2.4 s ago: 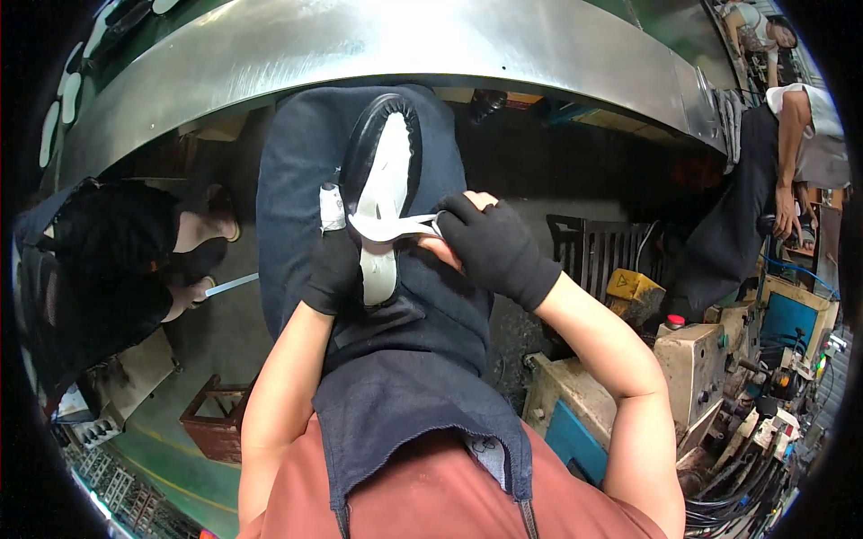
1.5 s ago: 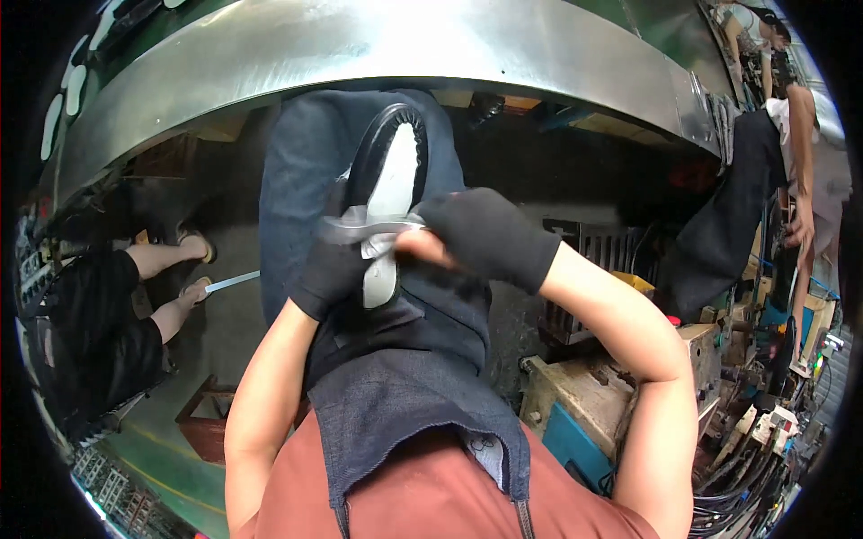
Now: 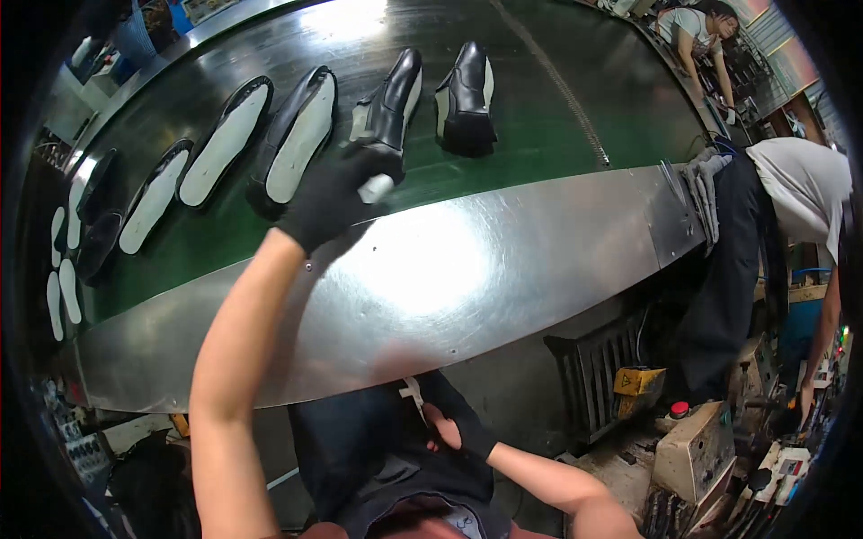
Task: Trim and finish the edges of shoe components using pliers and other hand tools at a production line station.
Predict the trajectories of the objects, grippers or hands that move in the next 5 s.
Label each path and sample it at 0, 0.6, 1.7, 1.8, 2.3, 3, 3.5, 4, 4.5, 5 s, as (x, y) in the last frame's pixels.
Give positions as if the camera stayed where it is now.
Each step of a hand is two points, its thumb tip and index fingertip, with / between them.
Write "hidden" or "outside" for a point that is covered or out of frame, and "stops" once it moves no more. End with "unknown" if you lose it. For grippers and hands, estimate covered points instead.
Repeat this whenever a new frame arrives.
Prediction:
metal lasting pliers: (419, 403) (438, 419) (369, 481) (368, 490) (397, 524) outside (389, 444) (402, 475) (405, 469) (370, 530)
black shoe with white insole: (388, 115) (399, 159) (399, 159) (399, 159) (399, 159) (399, 159) (399, 159) hidden hidden hidden
black shoe with white insole: (297, 139) (264, 304) (354, 520) (347, 526) outside (392, 530) (372, 465) (378, 446) (374, 461) (375, 430)
left hand: (389, 184)/(385, 142) (237, 368)/(233, 341) (310, 497)/(347, 470) (310, 505)/(345, 475) outside/(347, 507) (334, 489)/(365, 472) (372, 471)/(333, 441) (353, 440)/(350, 417) (385, 489)/(352, 464) (393, 473)/(375, 452)
right hand: (428, 405)/(418, 406) (443, 429)/(432, 442) (377, 503)/(380, 500) (383, 506)/(382, 502) (396, 535)/(399, 523) outside (400, 464)/(413, 463) (404, 475)/(431, 487) (414, 486)/(428, 478) outside/(411, 523)

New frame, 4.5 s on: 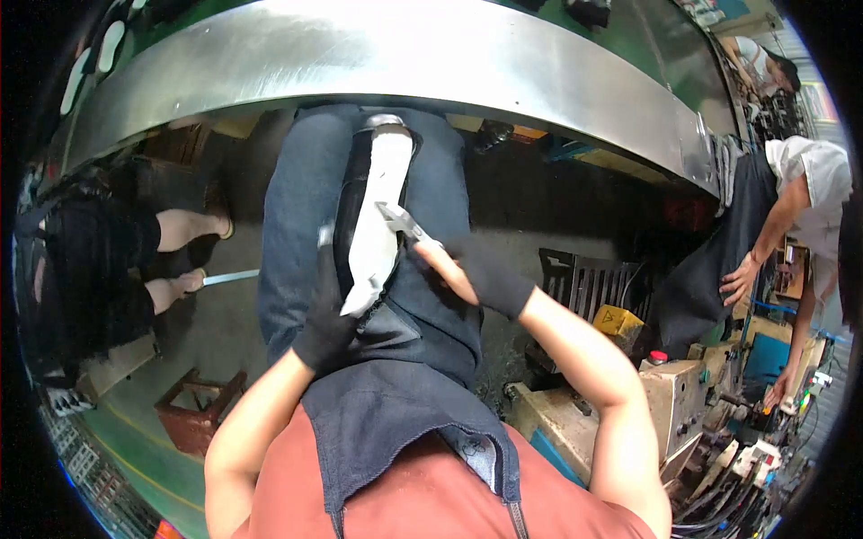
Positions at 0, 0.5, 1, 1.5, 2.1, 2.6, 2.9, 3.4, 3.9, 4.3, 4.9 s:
metal lasting pliers: (413, 232) (346, 284) (443, 251) (433, 265) (418, 262) (338, 362) (416, 242) (451, 247) (454, 277) (456, 214) (456, 254)
black shoe with white insole: (376, 216) (383, 199) (338, 246) (412, 219) (397, 206) (384, 197) (391, 208) (400, 207) (401, 211) (393, 219) outside
left hand: (369, 271)/(343, 224) (377, 271)/(365, 242) (310, 297)/(291, 207) (383, 283)/(356, 236) (363, 251)/(372, 226) (365, 221)/(347, 188) (348, 181)/(385, 192) (390, 206)/(362, 168) (389, 187)/(375, 167) (408, 255)/(372, 170) outside
right hand: (419, 253)/(430, 263) (393, 304)/(405, 293) (456, 276)/(463, 284) (448, 284)/(460, 294) (432, 273)/(447, 285) (405, 314)/(422, 306) (426, 265)/(447, 277) (462, 275)/(485, 276) (468, 296)/(479, 303) (469, 243)/(471, 259) (460, 263)/(441, 289)

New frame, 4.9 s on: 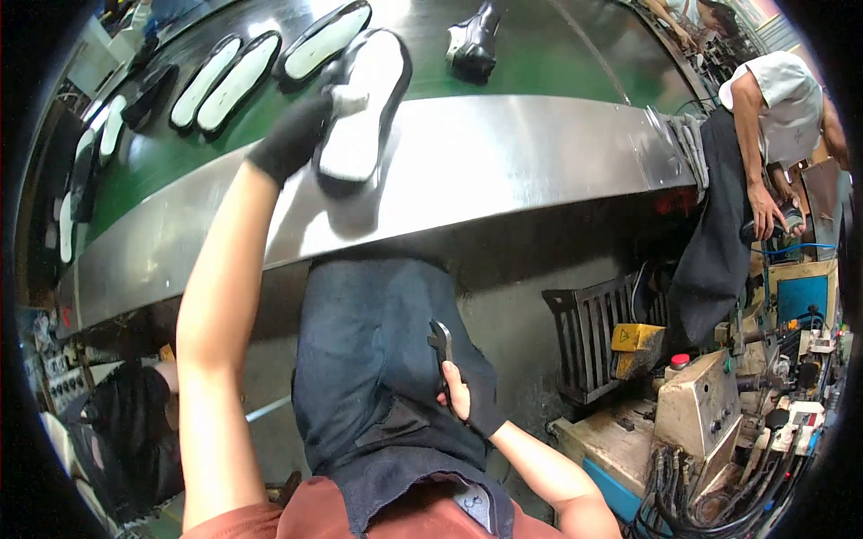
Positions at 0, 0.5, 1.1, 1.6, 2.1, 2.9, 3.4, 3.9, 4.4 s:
metal lasting pliers: (444, 353) (414, 296) (432, 320) (402, 389) (361, 371) (382, 453) (424, 509) (384, 335) (392, 350)
black shoe with white insole: (361, 110) (413, 53) (413, 53) (413, 53) (413, 53) (413, 53) hidden hidden hidden
black shoe with white insole: (325, 40) (338, 22) (285, 172) (335, 410) (332, 420) (325, 444) (362, 461) (355, 378) (364, 357)
left hand: (362, 103)/(361, 85) (343, 50)/(319, 23) (229, 234)/(219, 210) (328, 330)/(336, 315) (290, 346)/(346, 335) (281, 412)/(327, 398) (338, 420)/(360, 393) (345, 360)/(325, 330) (373, 366)/(345, 335)
right hand: (447, 362)/(440, 384) (421, 290)/(419, 280) (431, 320)/(425, 346) (411, 413)/(406, 430) (370, 400)/(375, 408) (380, 456)/(385, 454) (424, 493)/(424, 467) (388, 328)/(385, 352) (402, 363)/(429, 352)

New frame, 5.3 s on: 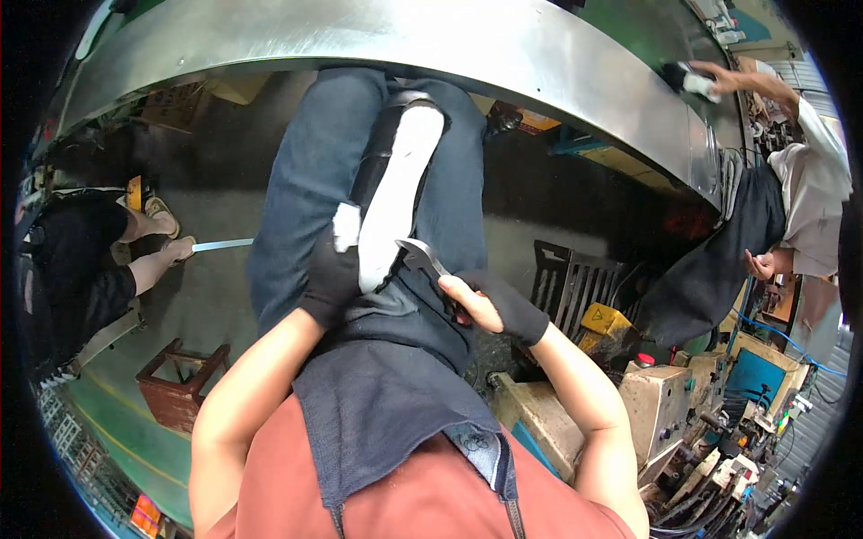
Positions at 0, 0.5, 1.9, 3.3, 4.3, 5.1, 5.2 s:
metal lasting pliers: (431, 267) (399, 270) (439, 221) (343, 321) (457, 212) (435, 181) (439, 179)
black shoe with white insole: (396, 191) (401, 195) (431, 168) (422, 180) (404, 195) outside outside
left hand: (368, 231)/(375, 232) (383, 280)/(353, 207) (395, 203)/(366, 155) (380, 181)/(394, 152) (406, 242)/(385, 141) outside outside
right hand: (440, 277)/(451, 303) (411, 294)/(424, 297) (457, 240)/(484, 252) (379, 315)/(412, 288) (471, 246)/(476, 259) (445, 184)/(425, 208) (446, 181)/(425, 204)

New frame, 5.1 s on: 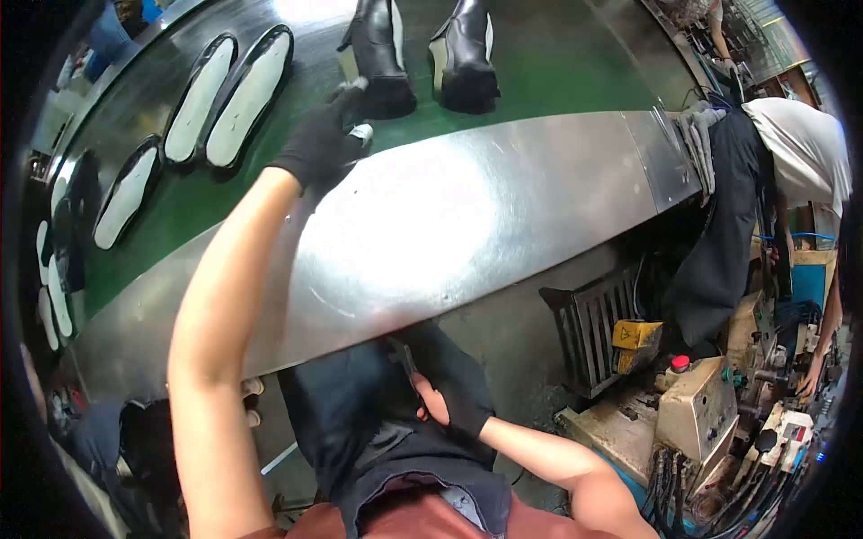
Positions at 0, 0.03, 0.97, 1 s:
metal lasting pliers: (410, 368) (412, 364) (449, 404) (448, 408)
black shoe with white insole: (249, 97) (249, 97) (283, 398) (290, 428)
left hand: (371, 131)/(365, 92) (369, 135)/(367, 102) (223, 408)/(199, 383) (230, 429)/(205, 404)
right hand: (418, 374)/(415, 388) (418, 372)/(413, 385) (448, 404)/(441, 414) (450, 409)/(442, 420)

